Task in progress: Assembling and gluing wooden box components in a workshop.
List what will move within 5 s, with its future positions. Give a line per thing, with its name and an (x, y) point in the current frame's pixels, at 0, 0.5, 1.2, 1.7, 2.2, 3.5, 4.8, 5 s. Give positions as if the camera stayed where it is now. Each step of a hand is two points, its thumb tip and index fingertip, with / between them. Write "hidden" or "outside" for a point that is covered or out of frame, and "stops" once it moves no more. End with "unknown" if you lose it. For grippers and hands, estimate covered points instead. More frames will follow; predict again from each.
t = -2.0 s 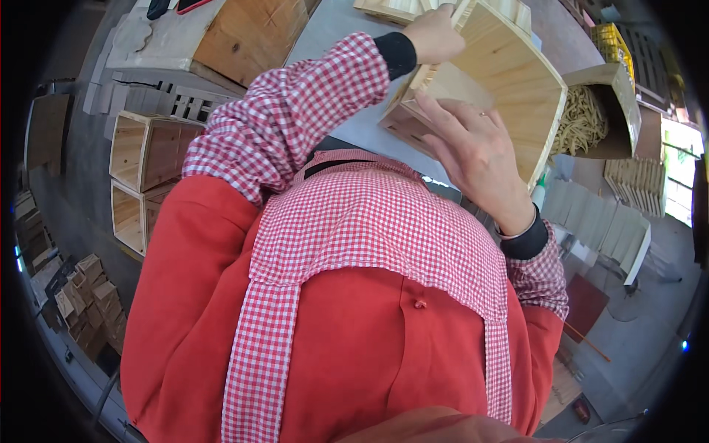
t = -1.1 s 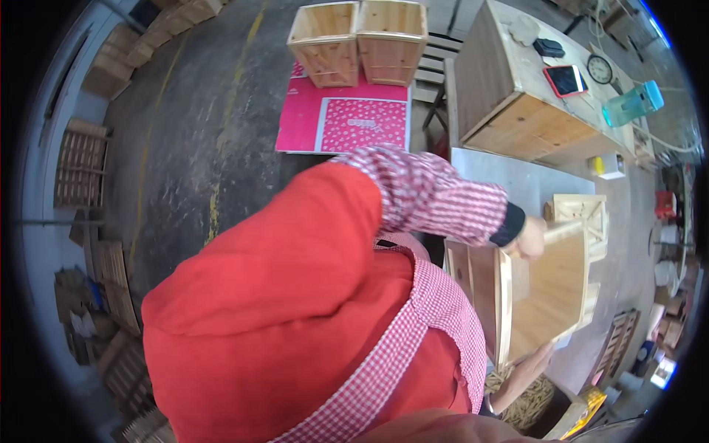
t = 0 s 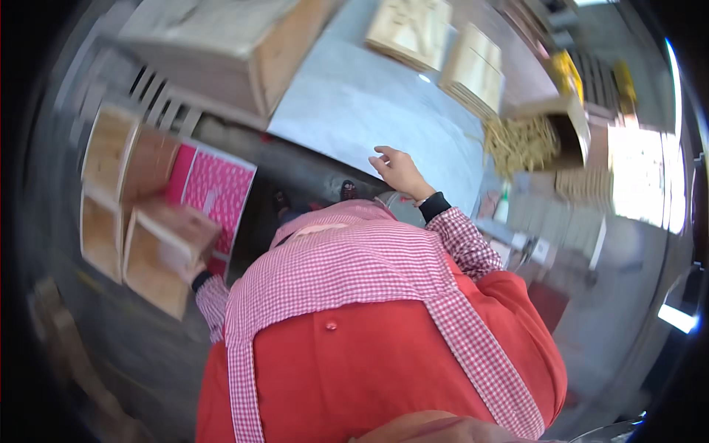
open wooden box: (168, 253) (152, 242) stops
grooved wooden panel with a knot: hidden hidden hidden hidden (387, 207) (414, 174) (388, 174) (387, 180)
grooved wooden panel with a dark streak: (474, 69) (474, 69) (475, 82) (426, 164) (413, 167) (431, 189) (420, 194) (420, 194)
left hand: (181, 257)/(185, 246) (309, 163)/(307, 160) (441, 94)/(434, 92) (374, 188)/(370, 179) (376, 197)/(379, 197) (388, 204)/(407, 199) (341, 195)/(347, 192) (346, 201)/(349, 196)
right hand: (379, 158)/(384, 148) (491, 136)/(490, 143) (483, 126)/(481, 130) (423, 221)/(425, 221) (448, 149)/(460, 142) (424, 213)/(417, 209) (424, 138)/(433, 131) (423, 149)/(432, 142)

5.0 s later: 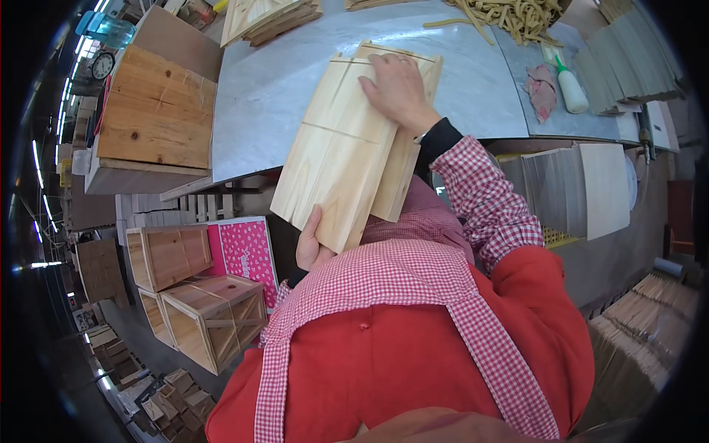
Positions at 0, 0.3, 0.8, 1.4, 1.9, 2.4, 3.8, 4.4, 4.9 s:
grooved wooden panel with a knot: (336, 153) (339, 140) (321, 133) (333, 141) hidden hidden (338, 147) stops
white glue bottle with green nozzle: (572, 89) (572, 89) (569, 89) (495, 44) (389, 34) (404, 39) (397, 59) (409, 80) (324, 106)
left hand: (317, 208)/(333, 199) (321, 191)/(327, 183) (291, 183)/(300, 177) (307, 192)/(312, 184) unknown
right hand: (362, 82)/(370, 66) (443, 65)/(453, 48) (562, 96)/(577, 94) (493, 44)/(513, 44) (387, 32)/(410, 21) (407, 41)/(420, 22) (404, 60)/(416, 37) (417, 77)/(436, 64) (331, 105)/(348, 77)

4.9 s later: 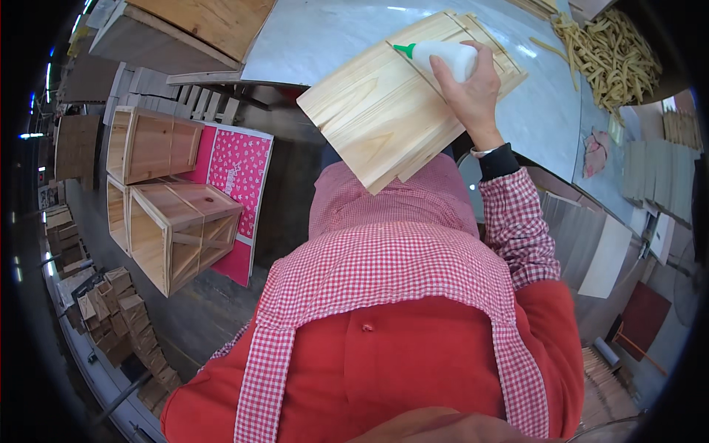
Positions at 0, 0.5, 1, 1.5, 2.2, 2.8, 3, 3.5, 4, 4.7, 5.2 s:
grooved wooden panel with a knot: (393, 102) (393, 102) (393, 102) (393, 102) (393, 102) (399, 95) (396, 94) (395, 90) (394, 86) (396, 77) (399, 74)
white glue bottle with green nozzle: (441, 59) (438, 61) (437, 63) (436, 64) (434, 65) (506, 141) (534, 141) (545, 118) (506, 147) (482, 164) (445, 191)
left hand: (296, 276)/(295, 277) (299, 272)/(298, 274) (309, 264)/(307, 267) (304, 255)/(302, 258) (300, 222)/(299, 222) (349, 131)/(357, 130) (348, 129)/(356, 128) unknown
right hand: (435, 60)/(463, 45) (431, 61)/(460, 43) (433, 63)/(459, 44) (432, 68)/(457, 46) (436, 67)/(456, 44) (503, 142)/(526, 125) (536, 143)/(546, 139) (548, 117)/(552, 123) (513, 145)/(523, 141) (486, 158)/(505, 146) (454, 184)/(476, 162)

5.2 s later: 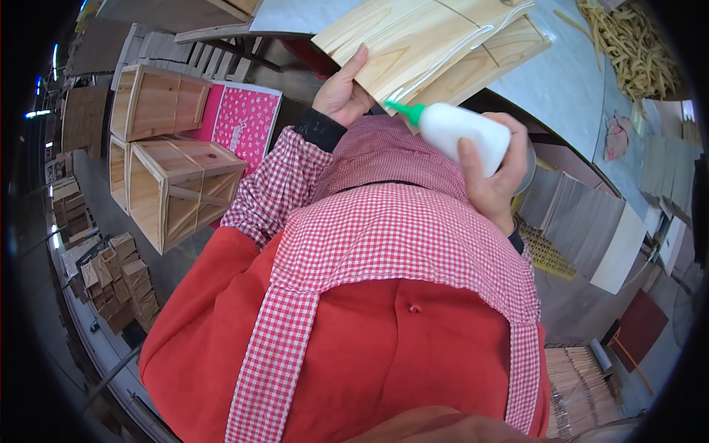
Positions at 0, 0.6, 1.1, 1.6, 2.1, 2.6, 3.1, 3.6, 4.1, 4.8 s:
grooved wooden panel with a knot: (415, 31) (437, 23) (429, 23) (432, 22) (435, 22) (435, 22) (433, 22) (436, 22) (445, 19) outside
white glue bottle with green nozzle: (460, 134) (620, 134) (642, 150) (642, 150) (642, 150) (642, 150) (642, 150) (642, 150) (642, 139) (640, 152)
left hand: (362, 47)/(379, 48) (348, 52)/(373, 52) (350, 49)/(372, 50) unknown
right hand: (471, 137)/(496, 116) (616, 137)/(620, 153) (613, 115)/(619, 114) (483, 70)/(470, 50) (481, 74)/(484, 35) (479, 83)/(492, 49) (473, 82)/(486, 44) (503, 103)/(522, 74) (628, 138)/(642, 151) (630, 146)/(641, 169)

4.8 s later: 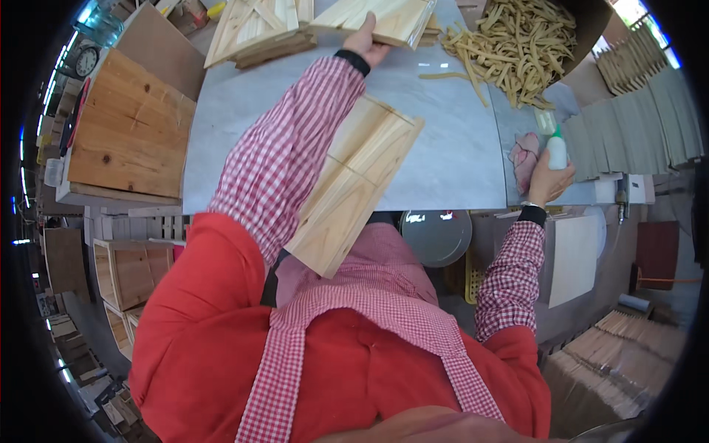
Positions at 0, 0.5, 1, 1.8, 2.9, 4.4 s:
grooved wooden panel with a knot: (377, 16) (390, 50) stops
grooved wooden panel with a dark streak: (349, 183) (349, 183) (322, 195) (329, 193) hidden (323, 158)
white glue bottle with green nozzle: (556, 153) (489, 142) (341, 166) (374, 214) (475, 138) (348, 299)
left hand: (370, 16)/(378, 19) (241, 169)/(249, 164) (312, 221)/(326, 208) (311, 223)/(323, 209) unknown
right hand: (547, 150)/(568, 161) (493, 138)/(516, 128) (365, 136)/(388, 117) (408, 177)/(426, 154) (487, 116)/(490, 124) (393, 238)/(406, 217)

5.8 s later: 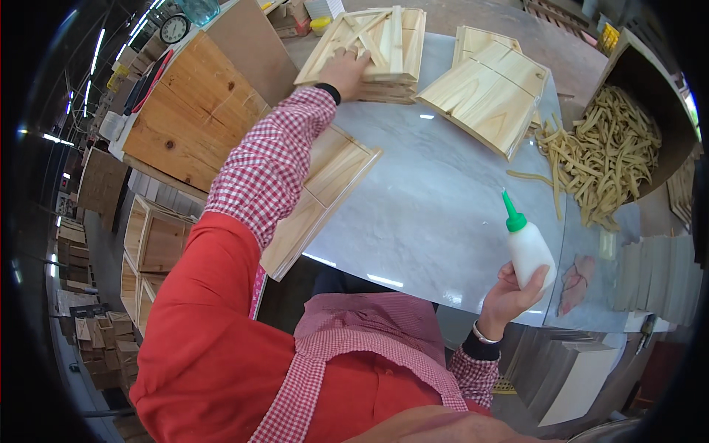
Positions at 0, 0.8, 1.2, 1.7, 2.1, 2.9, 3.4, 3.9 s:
white glue bottle with green nozzle: hidden (611, 290) (601, 270) stops
pink rag: (576, 284) (576, 284) (584, 263) (483, 245) (511, 247) (567, 252) (567, 252) hidden
wooden panel with X brace: (357, 44) (385, 48) (371, 69) (371, 69) (395, 47) (365, 29) (368, 21) (368, 38)
grooved wooden panel: hidden hidden hidden hidden hidden (406, 58) (414, 53) (526, 97)
left hand: (354, 75)/(367, 50) (379, 70)/(381, 47) (380, 120)/(386, 92) (360, 99)/(354, 92) (376, 63)/(374, 71) (334, 44)/(336, 41) (325, 39)/(329, 36) (343, 41)/(347, 40)

